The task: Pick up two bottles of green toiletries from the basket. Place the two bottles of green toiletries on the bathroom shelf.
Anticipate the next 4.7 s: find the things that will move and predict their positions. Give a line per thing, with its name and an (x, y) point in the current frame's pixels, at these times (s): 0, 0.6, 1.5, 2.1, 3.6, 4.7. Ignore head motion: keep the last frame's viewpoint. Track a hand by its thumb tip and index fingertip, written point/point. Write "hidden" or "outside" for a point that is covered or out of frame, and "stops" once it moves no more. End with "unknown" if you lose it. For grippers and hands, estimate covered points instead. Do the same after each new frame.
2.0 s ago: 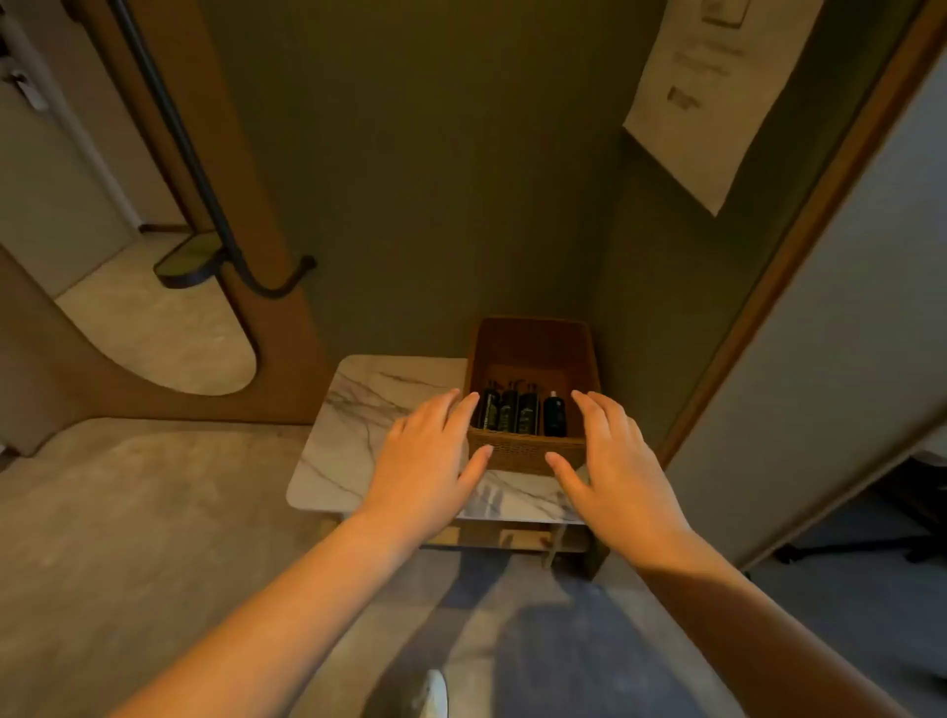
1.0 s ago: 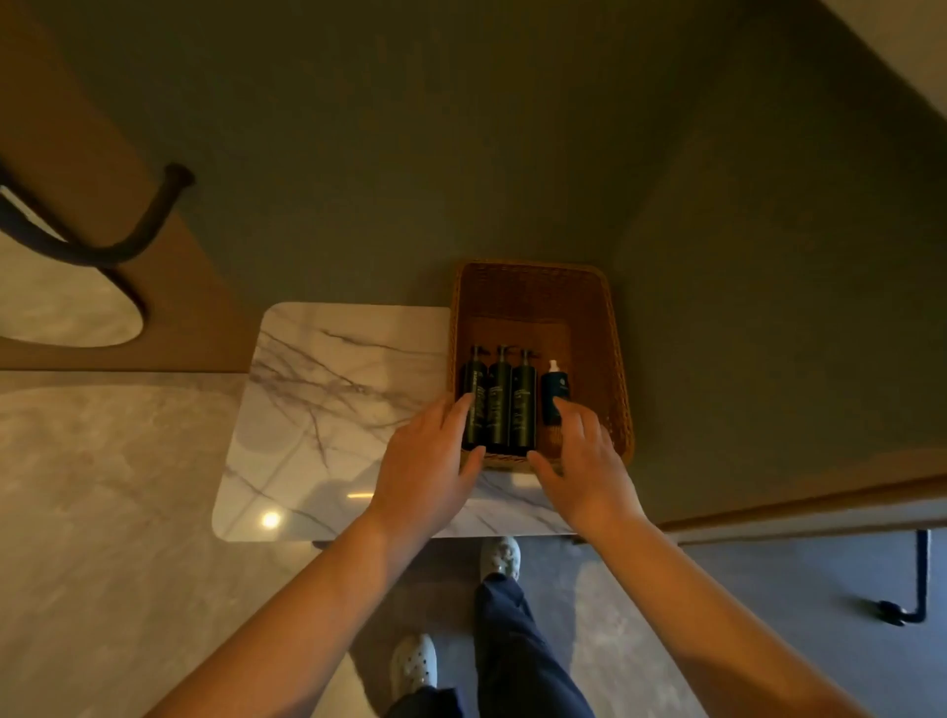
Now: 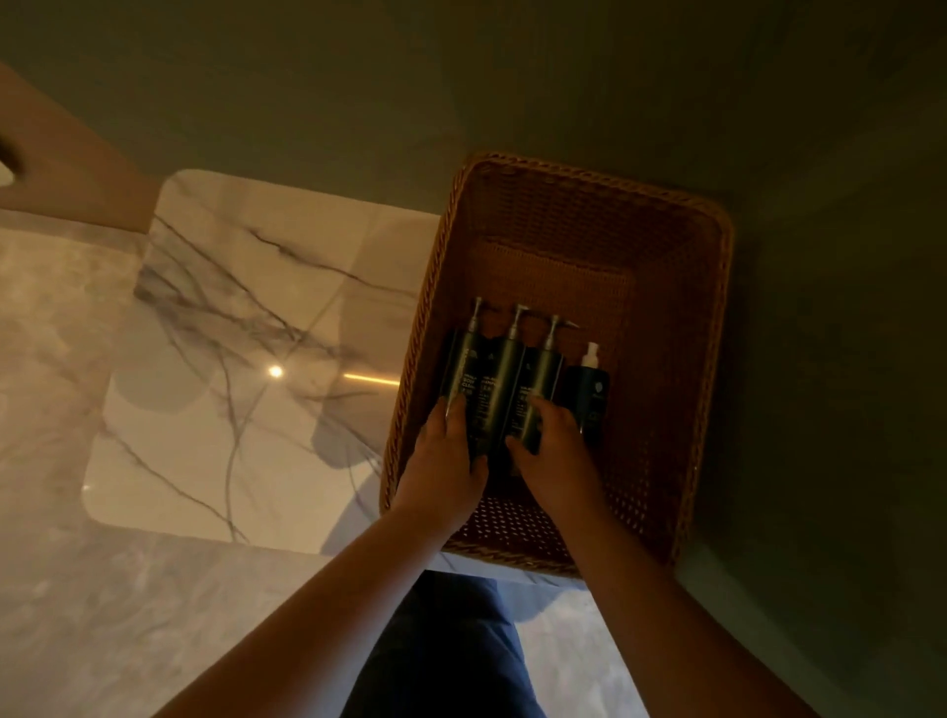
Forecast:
left hand: (484, 444)/(460, 384) (483, 421)/(461, 368) (481, 414)/(450, 359) (487, 414)/(446, 358) unknown
right hand: (507, 435)/(527, 390) (490, 404)/(512, 375) (497, 400)/(519, 368) (487, 402)/(507, 388) unknown

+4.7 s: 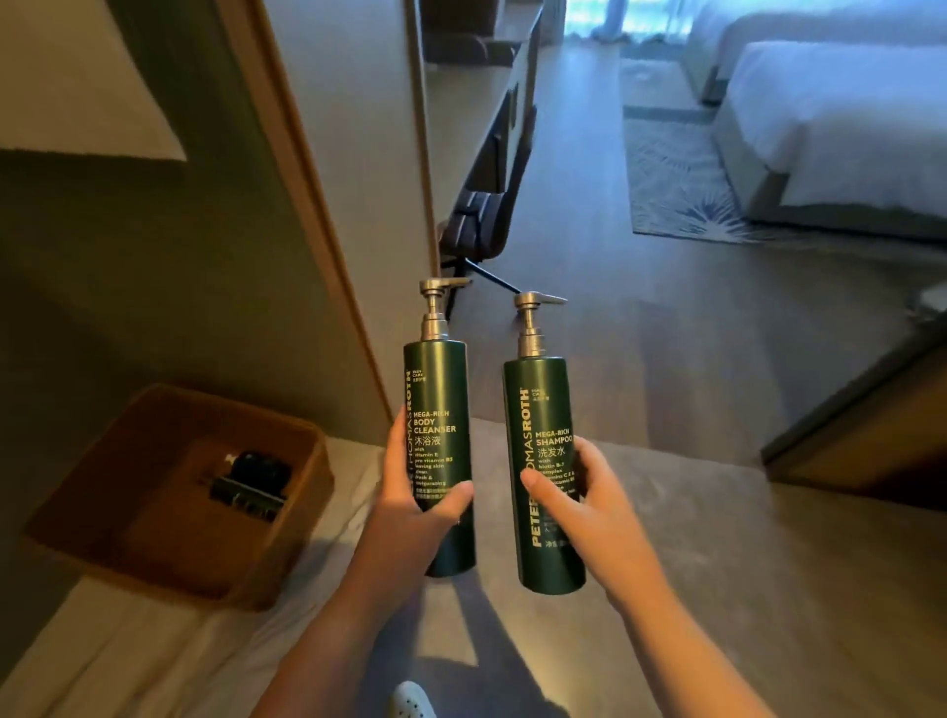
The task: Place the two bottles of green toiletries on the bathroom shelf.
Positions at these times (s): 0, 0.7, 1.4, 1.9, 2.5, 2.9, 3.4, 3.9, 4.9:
green body cleanser pump bottle: (440, 447) outside outside outside hidden hidden hidden hidden hidden
green shampoo pump bottle: (543, 462) outside outside outside hidden hidden hidden hidden hidden
left hand: (470, 486)/(420, 403) outside outside outside unknown
right hand: (518, 474)/(540, 433) outside outside outside unknown

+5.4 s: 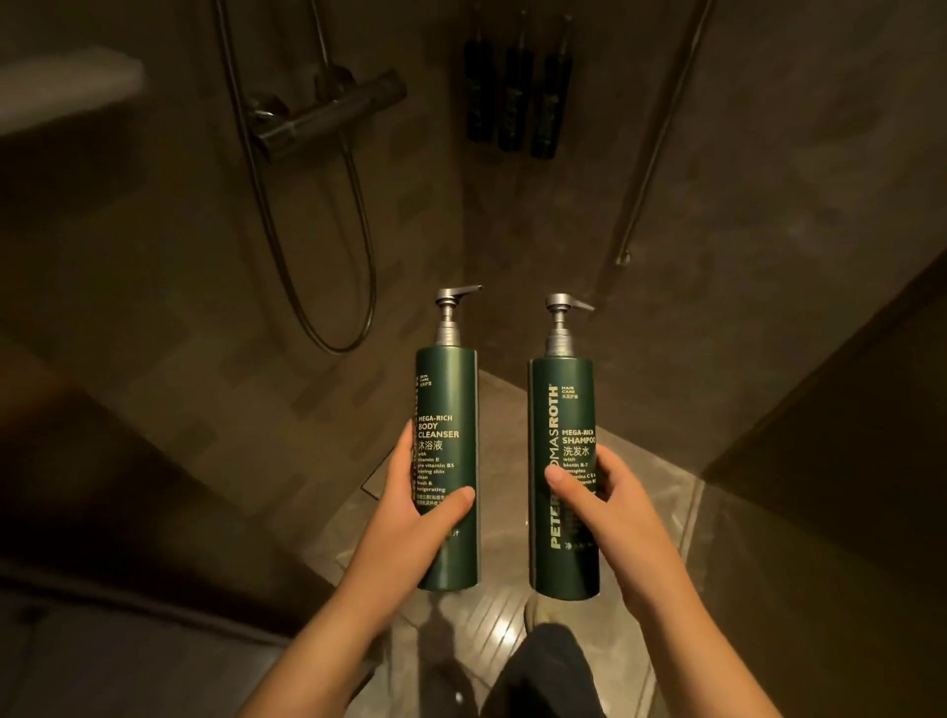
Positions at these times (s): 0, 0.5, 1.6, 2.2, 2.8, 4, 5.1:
green body cleanser pump bottle: (447, 456) (506, 271) (150, 80) outside outside outside outside
green shampoo pump bottle: (562, 466) (582, 268) (233, 44) outside outside outside outside
left hand: (472, 489)/(421, 409) (503, 332)/(438, 283) (211, 200)/(69, 119) outside outside outside outside
right hand: (545, 472)/(558, 439) (565, 295)/(549, 286) (244, 139)/(225, 92) outside outside outside outside

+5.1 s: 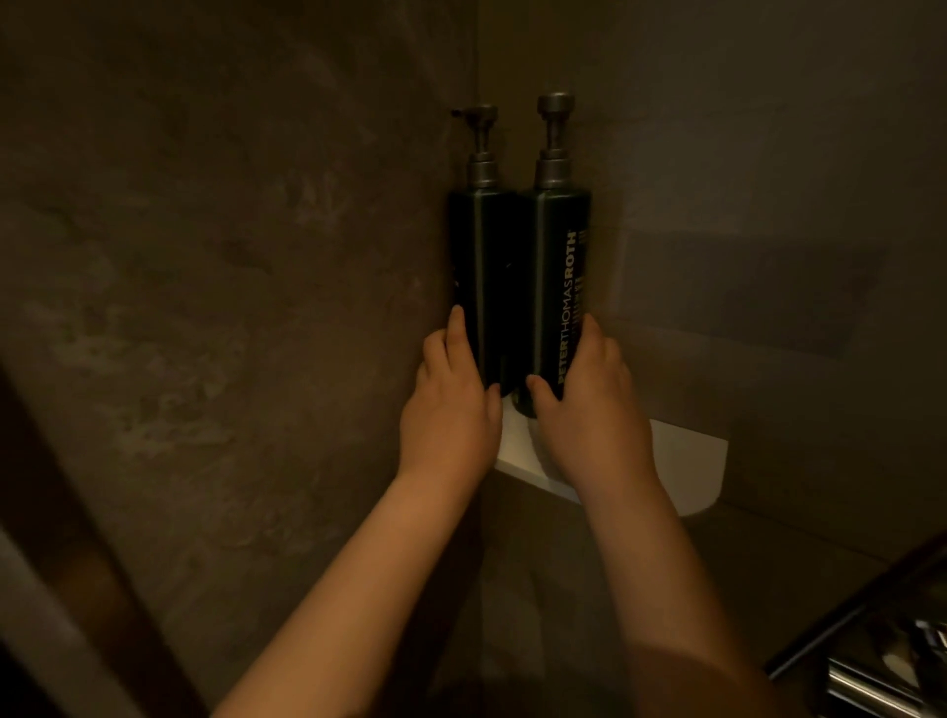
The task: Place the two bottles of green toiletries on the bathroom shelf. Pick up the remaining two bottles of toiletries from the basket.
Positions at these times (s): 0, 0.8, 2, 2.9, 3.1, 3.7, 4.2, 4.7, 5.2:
green body cleanser pump bottle: (482, 286) (335, 344) hidden hidden hidden hidden hidden hidden hidden
green shampoo pump bottle: (552, 290) (405, 355) hidden hidden hidden hidden hidden hidden hidden
left hand: (499, 380)/(455, 301) outside/(141, 649) outside outside outside outside outside outside outside
right hand: (530, 368)/(582, 299) (197, 692)/(213, 561) outside outside outside outside outside outside outside

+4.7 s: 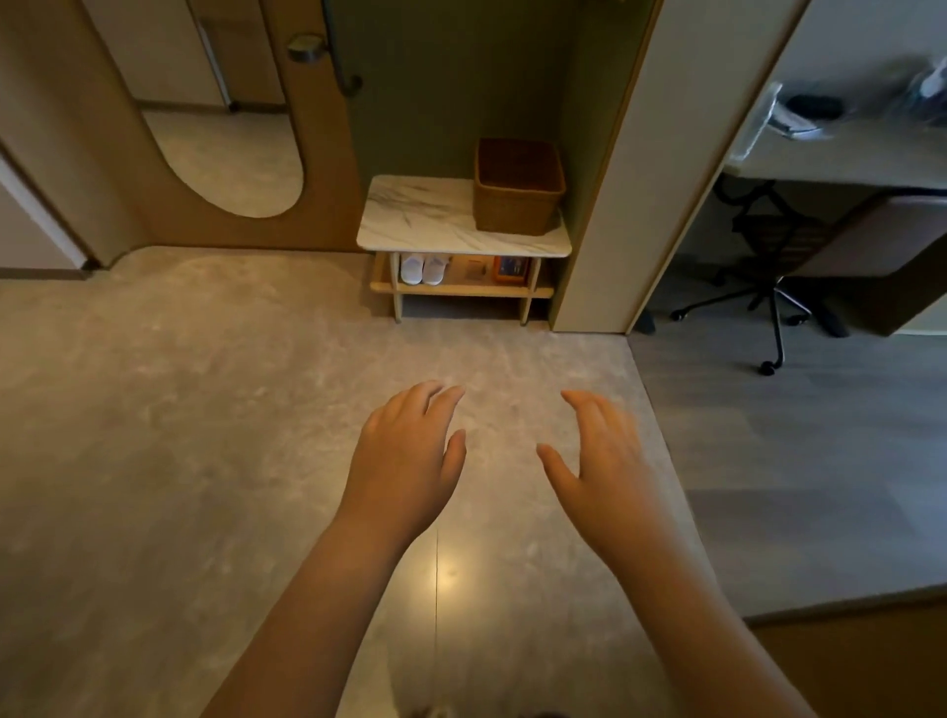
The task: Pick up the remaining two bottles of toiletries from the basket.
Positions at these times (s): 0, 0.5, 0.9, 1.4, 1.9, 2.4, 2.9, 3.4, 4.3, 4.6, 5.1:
left hand: (459, 429)/(457, 386) (503, 270)/(503, 246) (532, 191)/(533, 175) (496, 156)/(496, 141) (486, 128)/(485, 117) (509, 100)/(507, 89) (503, 109)/(501, 99) (507, 144)/(506, 136) (525, 206)/(516, 190) (523, 209)/(512, 195) (521, 212)/(507, 210)
right hand: (538, 436)/(561, 377) (553, 291)/(565, 254) (580, 212)/(588, 188) (545, 174)/(552, 154) (522, 134)/(530, 121) (540, 108)/(548, 94) (530, 121)/(538, 111) (524, 155)/(531, 150) (528, 202)/(535, 194) stops

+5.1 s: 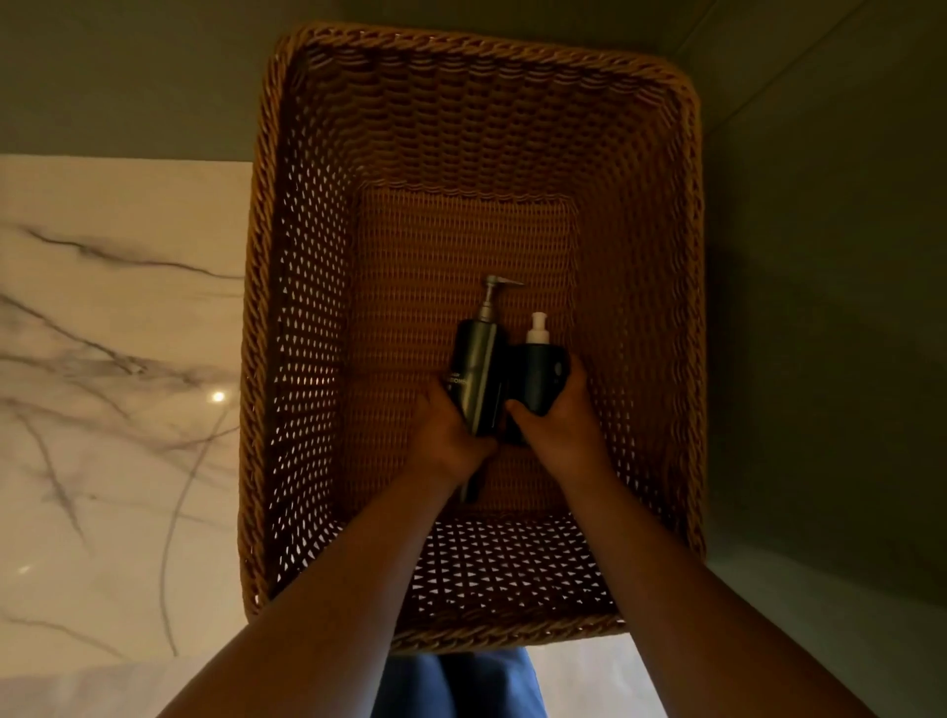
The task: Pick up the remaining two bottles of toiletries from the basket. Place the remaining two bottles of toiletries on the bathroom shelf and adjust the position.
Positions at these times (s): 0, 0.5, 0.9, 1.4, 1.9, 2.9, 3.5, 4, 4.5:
tall green pump bottle: (475, 398) (412, 430) hidden hidden hidden hidden hidden hidden hidden
left hand: (498, 438)/(451, 377) (462, 503)/(406, 368) unknown
right hand: (509, 398)/(555, 348) (467, 413)/(544, 272) unknown

